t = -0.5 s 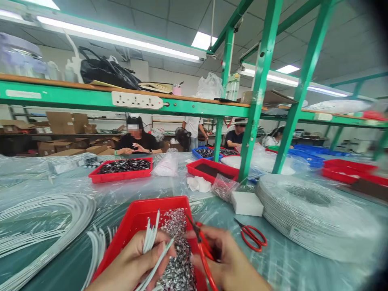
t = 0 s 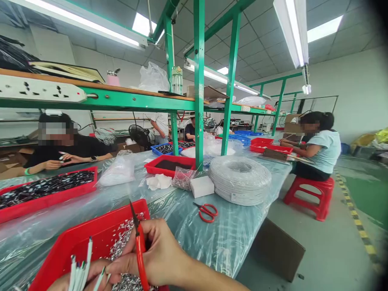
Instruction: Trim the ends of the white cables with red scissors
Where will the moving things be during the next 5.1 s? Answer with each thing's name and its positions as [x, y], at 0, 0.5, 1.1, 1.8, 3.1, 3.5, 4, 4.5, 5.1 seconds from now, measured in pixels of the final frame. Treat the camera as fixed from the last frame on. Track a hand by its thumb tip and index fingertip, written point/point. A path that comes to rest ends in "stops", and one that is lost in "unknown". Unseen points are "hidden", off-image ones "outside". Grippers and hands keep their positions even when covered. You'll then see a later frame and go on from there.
red-handled scissors: [140, 242] [149, 241] [139, 254] [154, 260] [155, 241] [158, 240] [161, 238] [161, 234] [154, 239]
bunch of white cables: [82, 285] [84, 282] outside outside outside outside outside outside outside
right hand: [104, 290]/[127, 260] [110, 279]/[135, 252] [123, 290]/[124, 255] [156, 289]/[146, 249] [116, 270]/[137, 257] [120, 274]/[135, 256] [124, 270]/[140, 258] [131, 263]/[144, 253] [133, 258]/[141, 257]

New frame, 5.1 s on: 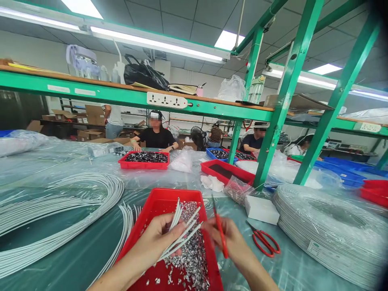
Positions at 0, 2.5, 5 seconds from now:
bunch of white cables: [178, 232] [174, 245] [160, 267]
left hand: [190, 222]/[185, 232] [189, 232]/[181, 236] [181, 250]/[181, 272]
right hand: [203, 229]/[206, 233] [195, 235]/[201, 240] unknown

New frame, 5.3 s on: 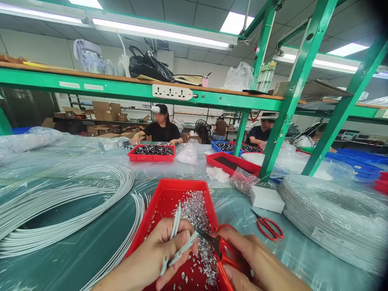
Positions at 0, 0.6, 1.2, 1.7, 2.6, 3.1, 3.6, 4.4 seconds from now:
red-handled scissors: [221, 250] [220, 246] [237, 249] [234, 247] [230, 244] [235, 242] [239, 241] [217, 230]
bunch of white cables: [177, 245] [178, 249] [181, 254] [183, 254] [185, 253] [189, 251] [189, 250] [185, 246]
left hand: [192, 232]/[193, 255] [193, 228]/[186, 248] [199, 241]/[192, 260] unknown
right hand: [228, 264]/[216, 231] [198, 231]/[199, 234] [201, 244]/[204, 247] unknown

